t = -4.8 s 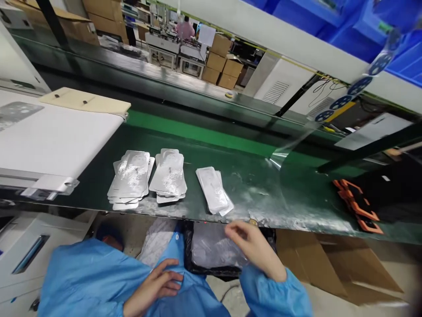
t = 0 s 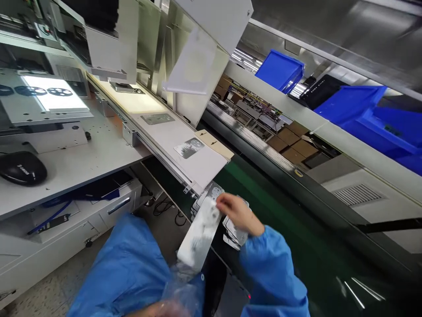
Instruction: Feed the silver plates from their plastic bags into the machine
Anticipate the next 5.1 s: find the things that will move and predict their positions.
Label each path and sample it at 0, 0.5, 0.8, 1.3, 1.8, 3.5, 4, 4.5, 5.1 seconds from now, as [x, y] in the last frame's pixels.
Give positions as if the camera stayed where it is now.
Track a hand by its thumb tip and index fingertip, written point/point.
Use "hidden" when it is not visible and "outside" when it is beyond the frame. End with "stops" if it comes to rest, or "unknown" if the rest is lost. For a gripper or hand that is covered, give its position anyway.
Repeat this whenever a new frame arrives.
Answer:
clear plastic plate bag: hidden [189, 296] outside hidden hidden hidden hidden hidden hidden
silver plate: [199, 234] [213, 204] [213, 204] [213, 204] [213, 204] hidden hidden hidden hidden
clear plastic plate bag: hidden [279, 274] [279, 274] [281, 274] [271, 287] hidden hidden [187, 292] outside
silver plate: hidden hidden hidden hidden hidden hidden hidden [203, 217] [210, 203]
right hand: [216, 205]/[215, 208] [207, 291]/[202, 246] [219, 303]/[217, 301] [286, 287]/[288, 290] [271, 291]/[261, 289] [196, 160]/[195, 158] [198, 181]/[197, 179] [214, 198]/[216, 205] [223, 313]/[212, 309]

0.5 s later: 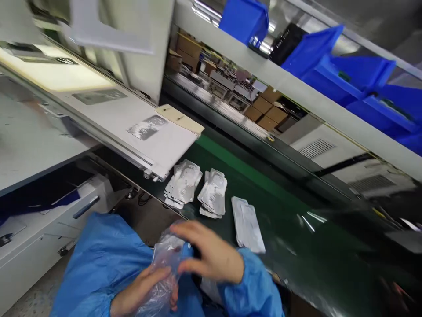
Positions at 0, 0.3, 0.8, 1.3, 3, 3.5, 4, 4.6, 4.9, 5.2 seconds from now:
clear plastic plate bag: [162, 275] [204, 276] hidden hidden hidden hidden hidden hidden hidden hidden
clear plastic plate bag: [251, 227] [251, 227] [253, 228] [241, 242] hidden hidden [156, 273] [193, 294] hidden hidden
silver plate: hidden hidden hidden hidden hidden hidden [179, 196] [185, 181] stops
left hand: [170, 264]/[176, 287] [190, 268]/[181, 265] [198, 280]/[194, 281] [201, 256]/[203, 241] unknown
right hand: [177, 266]/[172, 226] [204, 264]/[203, 263] [259, 236]/[261, 237] [243, 244]/[237, 244] [157, 139]/[158, 137] [154, 161]/[156, 159] [183, 175]/[186, 182] [203, 274]/[193, 274] [252, 280]/[249, 273] [251, 227]/[254, 230]

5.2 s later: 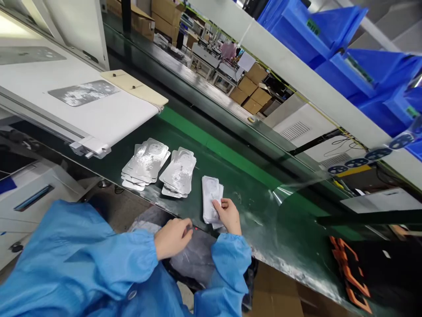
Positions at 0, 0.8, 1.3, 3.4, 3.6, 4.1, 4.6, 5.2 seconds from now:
clear plastic plate bag: [211, 199] [144, 232] [45, 289] hidden [39, 245] [107, 249] [151, 258] hidden
left hand: [190, 230]/[193, 231] [153, 202]/[163, 206] [65, 243]/[97, 231] unknown
right hand: [217, 201]/[222, 204] [163, 229]/[165, 234] [89, 277]/[100, 254] [85, 114]/[93, 110] [68, 219]/[78, 219] [153, 136]/[154, 137] [169, 250]/[165, 247] [214, 202]/[220, 204]

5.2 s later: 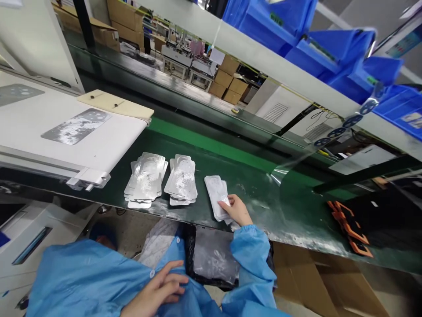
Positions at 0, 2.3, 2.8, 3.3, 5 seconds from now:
clear plastic plate bag: [218, 197] hidden hidden [50, 309] hidden
silver plate: hidden [101, 134] [97, 130] [73, 122] [73, 122]
right hand: [221, 199]/[228, 199] [95, 134]/[100, 129] [90, 129]/[96, 125] [77, 272]/[105, 258] [205, 244]/[208, 244]

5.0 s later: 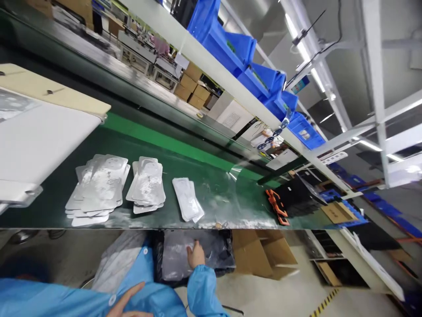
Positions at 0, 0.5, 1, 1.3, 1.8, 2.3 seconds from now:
silver plate in clear bag: [187, 199] [186, 197] [198, 200] [125, 279] [110, 300] outside
silver plate in clear bag: hidden hidden [188, 199] [188, 199] [201, 194] hidden
right hand: [174, 248]/[177, 247] [190, 201]/[195, 198] [202, 201]/[202, 204] [151, 258]/[153, 253] [205, 195]/[206, 198] [110, 276]/[116, 276]

